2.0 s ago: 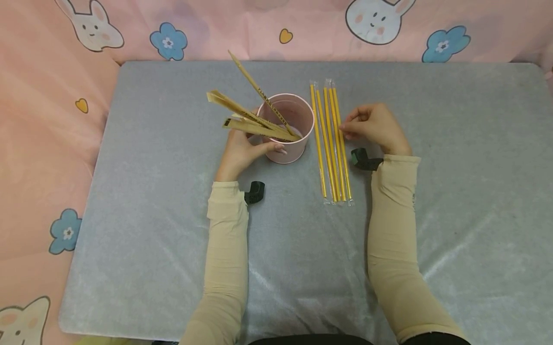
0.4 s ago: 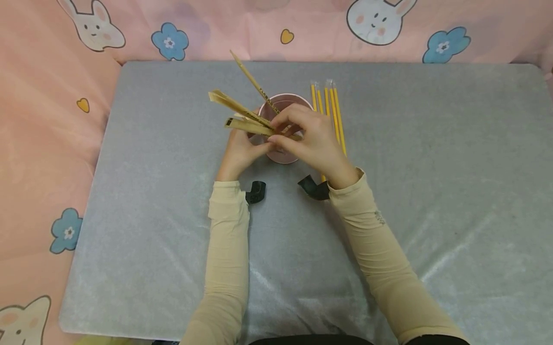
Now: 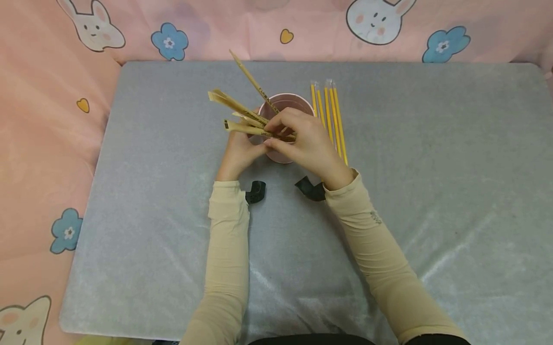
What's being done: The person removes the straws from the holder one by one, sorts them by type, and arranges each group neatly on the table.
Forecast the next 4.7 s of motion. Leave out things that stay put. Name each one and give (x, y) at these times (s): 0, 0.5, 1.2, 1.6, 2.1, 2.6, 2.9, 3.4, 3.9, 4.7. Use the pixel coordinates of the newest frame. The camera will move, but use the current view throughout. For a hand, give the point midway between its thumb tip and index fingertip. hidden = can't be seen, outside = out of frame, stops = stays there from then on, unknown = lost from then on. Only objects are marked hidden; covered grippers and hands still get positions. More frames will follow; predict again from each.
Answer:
brown paper-wrapped straw: (259, 131) (262, 136) (285, 103) (310, 92) (338, 82) (359, 74) (378, 69) (403, 65) (423, 63) (406, 69)
right hand: (274, 139) (274, 141) (290, 121) (308, 100) (338, 85) (359, 79) (376, 73) (403, 67) (421, 64) (409, 71)

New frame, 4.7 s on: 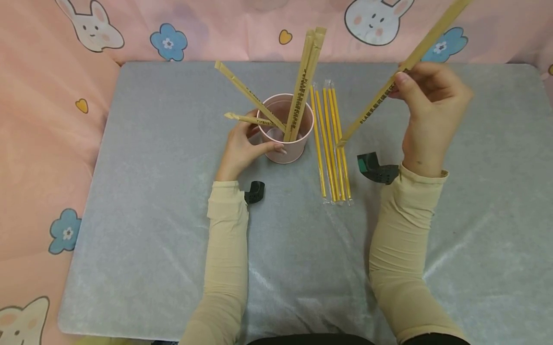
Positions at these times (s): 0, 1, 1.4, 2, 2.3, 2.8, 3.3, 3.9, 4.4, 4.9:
brown paper-wrapped straw: (404, 70) (394, 75) (386, 84) (371, 104) (368, 106) (361, 123) (359, 131) (356, 136) (353, 140) (349, 144)
right hand: (407, 72) (397, 80) (390, 87) (375, 98) (372, 100) (367, 112) (365, 118) (362, 123) (357, 127) (353, 130)

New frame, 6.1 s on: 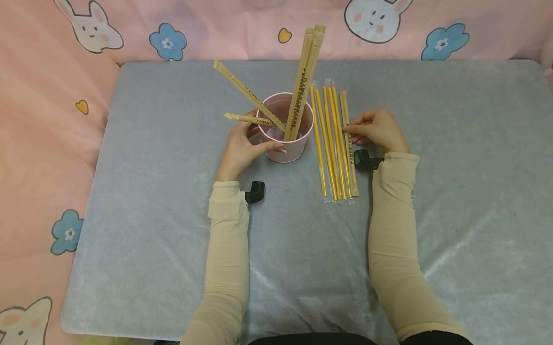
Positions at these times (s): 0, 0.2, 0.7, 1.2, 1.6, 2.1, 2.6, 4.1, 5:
brown paper-wrapped straw: (306, 82) (306, 82) (306, 82) (306, 82) (306, 82) (306, 82) (306, 82) (316, 90) (337, 87)
right hand: (353, 131) (354, 131) (354, 130) (353, 129) (353, 130) (354, 130) (355, 128) (317, 98) (334, 91)

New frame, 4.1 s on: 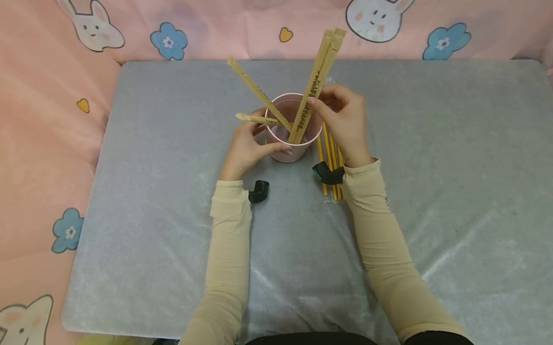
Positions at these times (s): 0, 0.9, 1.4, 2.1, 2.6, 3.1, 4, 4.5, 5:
brown paper-wrapped straw: (317, 89) (338, 87) (354, 81) (388, 73) (406, 69) (422, 68) (430, 68) (432, 68) (426, 71)
right hand: (318, 98) (335, 91) (353, 85) (390, 74) (408, 70) (423, 69) stops

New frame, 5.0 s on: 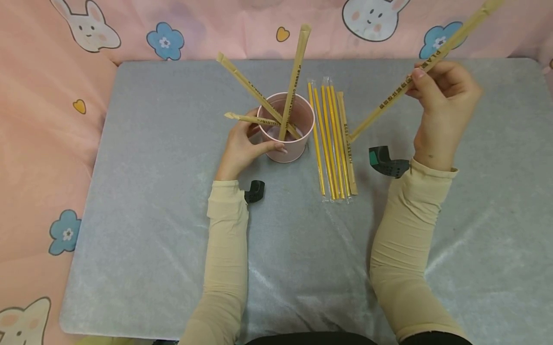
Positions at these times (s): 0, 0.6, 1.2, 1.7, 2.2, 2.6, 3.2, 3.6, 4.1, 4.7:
brown paper-wrapped straw: (422, 71) (415, 74) (408, 77) (395, 85) (389, 91) (381, 98) (371, 111) (365, 123) (362, 132) (359, 139)
right hand: (421, 71) (419, 73) (410, 76) (395, 85) (390, 88) (381, 95) (374, 108) (370, 116) (365, 124) (363, 128)

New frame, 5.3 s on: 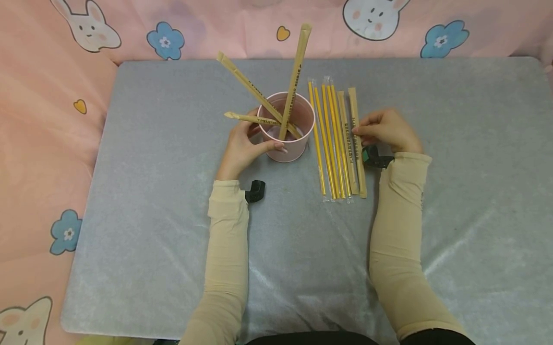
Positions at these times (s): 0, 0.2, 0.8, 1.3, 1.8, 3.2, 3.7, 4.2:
right hand: (361, 131) (360, 132) (358, 132) (358, 133) (360, 131) (362, 119) (345, 106) (331, 94)

